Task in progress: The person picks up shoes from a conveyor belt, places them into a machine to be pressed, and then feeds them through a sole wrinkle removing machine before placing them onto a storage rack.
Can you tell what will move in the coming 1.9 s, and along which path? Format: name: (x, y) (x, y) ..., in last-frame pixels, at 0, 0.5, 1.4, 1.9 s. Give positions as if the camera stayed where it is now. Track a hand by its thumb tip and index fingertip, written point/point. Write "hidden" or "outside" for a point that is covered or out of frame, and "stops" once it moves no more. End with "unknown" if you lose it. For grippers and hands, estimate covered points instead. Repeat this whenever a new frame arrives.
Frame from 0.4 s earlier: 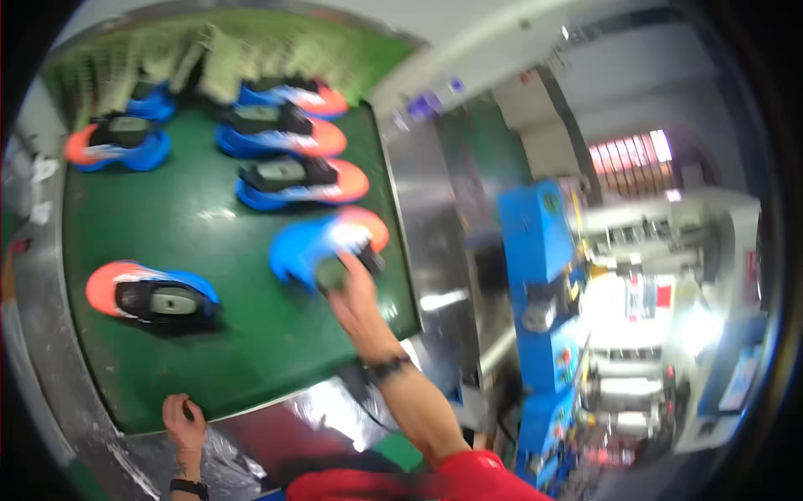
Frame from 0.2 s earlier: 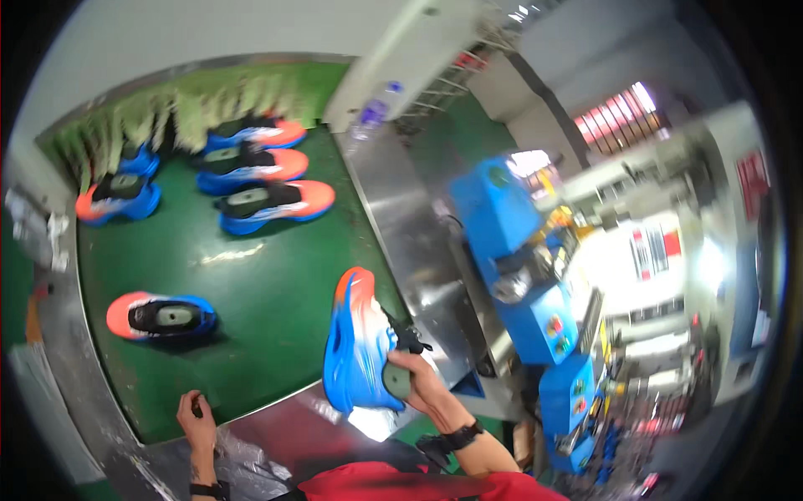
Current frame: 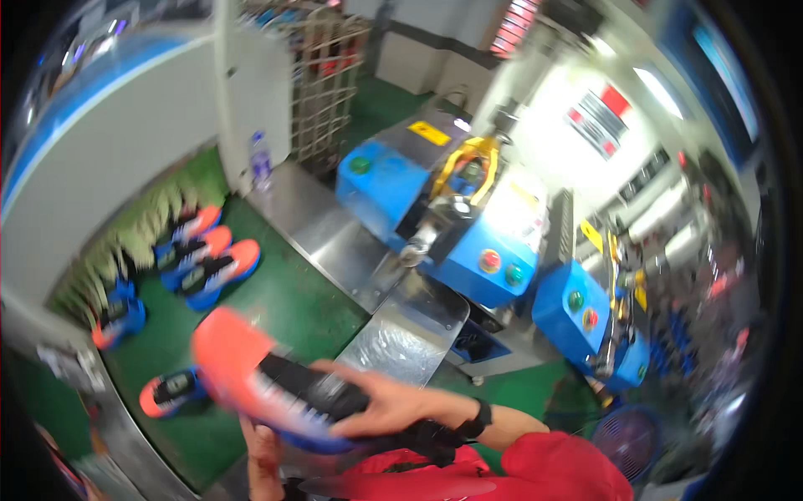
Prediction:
blue and orange sneaker: (276, 382) (495, 337) (484, 218) (458, 187)
blue and orange sneaker: (467, 175) (467, 175) (429, 150) (276, 330)
left hand: (260, 429)/(247, 385) (439, 323)/(423, 306) (399, 168)/(389, 155) (260, 347)/(265, 357)
right hand: (338, 427)/(315, 364) (518, 355)/(508, 343) (503, 222)/(496, 224) (456, 182)/(469, 183)

